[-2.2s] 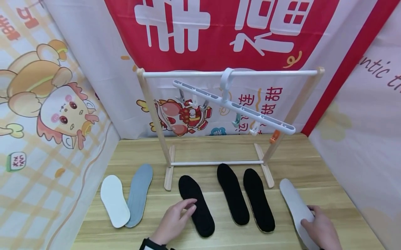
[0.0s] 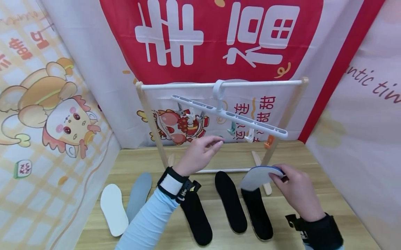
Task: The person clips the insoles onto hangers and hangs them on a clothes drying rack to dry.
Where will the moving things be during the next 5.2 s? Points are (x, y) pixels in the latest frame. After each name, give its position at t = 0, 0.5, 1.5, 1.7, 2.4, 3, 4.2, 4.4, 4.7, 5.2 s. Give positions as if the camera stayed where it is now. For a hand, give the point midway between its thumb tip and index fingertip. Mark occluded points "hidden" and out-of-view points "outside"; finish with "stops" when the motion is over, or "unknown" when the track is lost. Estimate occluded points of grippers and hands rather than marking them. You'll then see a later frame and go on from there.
white insole with blue edge: (259, 178) (268, 184) (273, 187) (268, 184) (261, 182) stops
left hand: (220, 142) (247, 149) (269, 140) stops
right hand: (268, 173) (266, 165) (271, 168) (267, 167) (261, 166) (260, 163) (260, 163) stops

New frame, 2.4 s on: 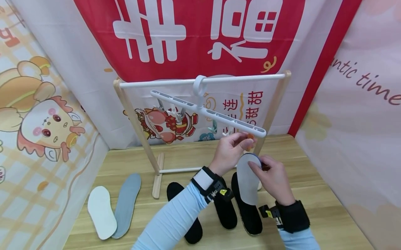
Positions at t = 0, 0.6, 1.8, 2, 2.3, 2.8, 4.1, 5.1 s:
white insole with blue edge: (248, 178) (247, 177) (246, 177) (246, 177) (245, 177) (245, 176) (250, 170) (239, 156)
left hand: (250, 138) (249, 137) (250, 137) (251, 137) (251, 137) (251, 136) (241, 138) (200, 158)
right hand: (248, 163) (246, 160) (246, 160) (246, 159) (246, 158) stops

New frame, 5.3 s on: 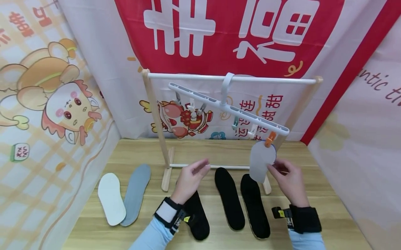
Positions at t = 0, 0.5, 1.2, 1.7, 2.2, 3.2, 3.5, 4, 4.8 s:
black insole: (255, 206) (255, 206) (253, 205) (250, 205) (252, 206) (260, 217) (261, 220) (264, 219) (283, 217)
left hand: (206, 163) (181, 184) (176, 205) (177, 208) (179, 209) (183, 210) (184, 209) (191, 204) (204, 182)
right hand: (266, 163) (265, 187) (254, 198) (251, 195) (252, 195) (261, 210) (262, 214) (266, 214) (285, 211)

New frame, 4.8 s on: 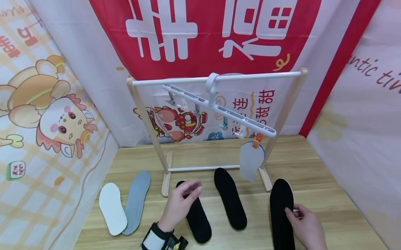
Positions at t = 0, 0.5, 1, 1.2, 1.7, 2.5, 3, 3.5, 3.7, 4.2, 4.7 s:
black insole: (282, 214) (283, 206) (268, 204) (259, 202) (250, 195) (248, 178) (248, 174) (246, 170) (244, 170) (241, 167) (238, 160)
left hand: (198, 184) (213, 157) (232, 131) (236, 128) (243, 124) (247, 126) (247, 127) (247, 128) (247, 129) (244, 129) (241, 130)
right hand: (284, 207) (286, 200) (270, 199) (261, 198) (250, 191) (249, 173) (249, 169) (248, 166) (247, 165) (245, 162) (241, 159)

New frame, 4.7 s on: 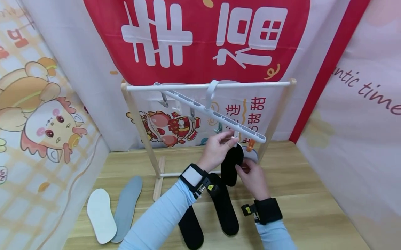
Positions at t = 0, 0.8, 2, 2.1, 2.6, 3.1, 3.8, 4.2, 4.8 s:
black insole: (231, 165) (225, 159) (211, 144) stops
left hand: (235, 135) (229, 138) (199, 158) (195, 161) (185, 179) (180, 192) (186, 212) (186, 217) (183, 217)
right hand: (234, 164) (234, 169) (238, 182) (236, 183) (227, 189) (220, 192) (217, 192) (216, 191) (218, 186)

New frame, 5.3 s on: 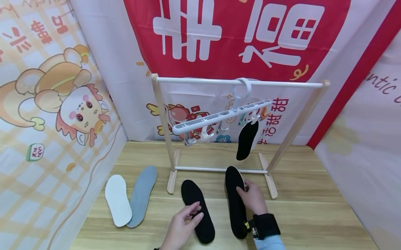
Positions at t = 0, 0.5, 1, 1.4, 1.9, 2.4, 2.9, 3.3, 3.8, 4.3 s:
black insole: (236, 201) (241, 198) (245, 196) (249, 191) (247, 180) (248, 172) (250, 170) (249, 169) stops
left hand: (198, 207) (195, 199) (203, 181) (214, 157) (225, 137) (238, 125) (246, 122) stops
right hand: (235, 185) (242, 188) (246, 187) (249, 182) (249, 175) (250, 168) (251, 164) (249, 162) stops

